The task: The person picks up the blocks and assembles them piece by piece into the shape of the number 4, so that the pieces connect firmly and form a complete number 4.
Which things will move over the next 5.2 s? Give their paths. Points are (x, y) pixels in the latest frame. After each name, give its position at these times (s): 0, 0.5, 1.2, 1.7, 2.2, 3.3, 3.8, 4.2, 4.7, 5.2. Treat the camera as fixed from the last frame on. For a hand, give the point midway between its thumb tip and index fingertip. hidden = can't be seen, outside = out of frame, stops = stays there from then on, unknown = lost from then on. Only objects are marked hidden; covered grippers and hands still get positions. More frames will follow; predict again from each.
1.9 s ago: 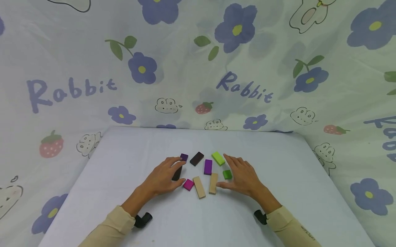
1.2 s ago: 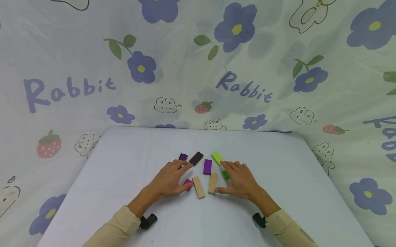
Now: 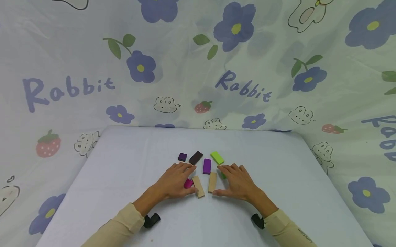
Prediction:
plain wooden long block: (212, 183) (212, 183) (212, 183) (212, 183) (212, 183) (213, 187) (213, 190) (214, 191) (214, 192) (213, 195)
left hand: (190, 180) (190, 182) (192, 185) (193, 187) (193, 188) (193, 185) stops
right hand: (209, 181) (209, 183) (208, 184) (208, 184) (208, 185) (209, 189) (209, 191) (209, 193) (209, 194) (208, 197)

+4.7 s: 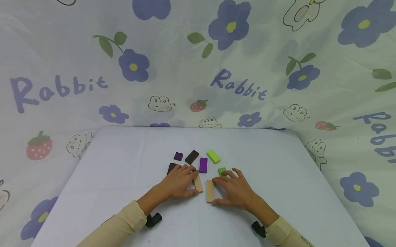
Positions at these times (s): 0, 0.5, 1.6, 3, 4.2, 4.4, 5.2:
plain wooden long block: (210, 191) (210, 194) hidden (207, 201) (205, 203) stops

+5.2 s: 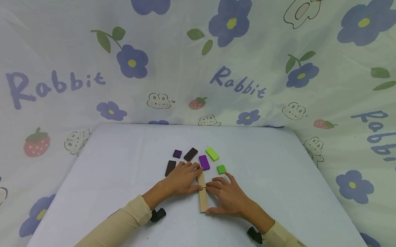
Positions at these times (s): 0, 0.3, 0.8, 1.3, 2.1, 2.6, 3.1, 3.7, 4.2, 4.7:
left hand: (196, 180) (196, 181) (196, 181) (195, 182) (194, 182) (194, 182) (194, 183) (194, 188) unknown
right hand: (199, 202) (198, 202) (198, 203) (197, 204) (196, 204) (196, 204) (201, 198) (213, 182) (215, 179) (217, 174)

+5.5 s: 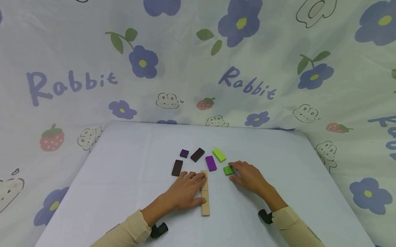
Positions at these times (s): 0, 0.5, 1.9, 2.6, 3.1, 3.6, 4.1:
small green square block: (228, 170) (227, 171) (215, 164) (208, 164) (204, 165) stops
right hand: (224, 173) (223, 173) (210, 166) (202, 165) (199, 166) stops

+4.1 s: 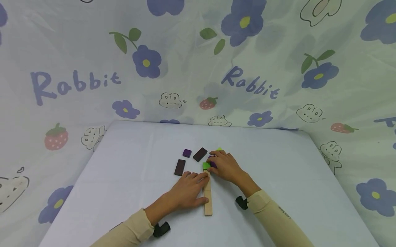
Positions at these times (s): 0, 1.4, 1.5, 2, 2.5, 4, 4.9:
right hand: (201, 167) (200, 167) (200, 168) (207, 164) (213, 164) (217, 158) (218, 157)

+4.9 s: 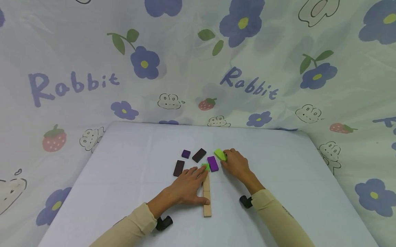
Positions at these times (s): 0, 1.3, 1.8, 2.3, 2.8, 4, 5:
lime green rectangular block: (221, 155) (224, 166) (221, 173) (220, 175) (220, 170) (216, 167) (217, 167)
purple rectangular block: (213, 164) (213, 164) (213, 164) (213, 164) (212, 159) (212, 156) (212, 156)
right hand: (217, 158) (220, 169) (217, 175) (216, 177) (215, 172) (212, 169) (212, 169)

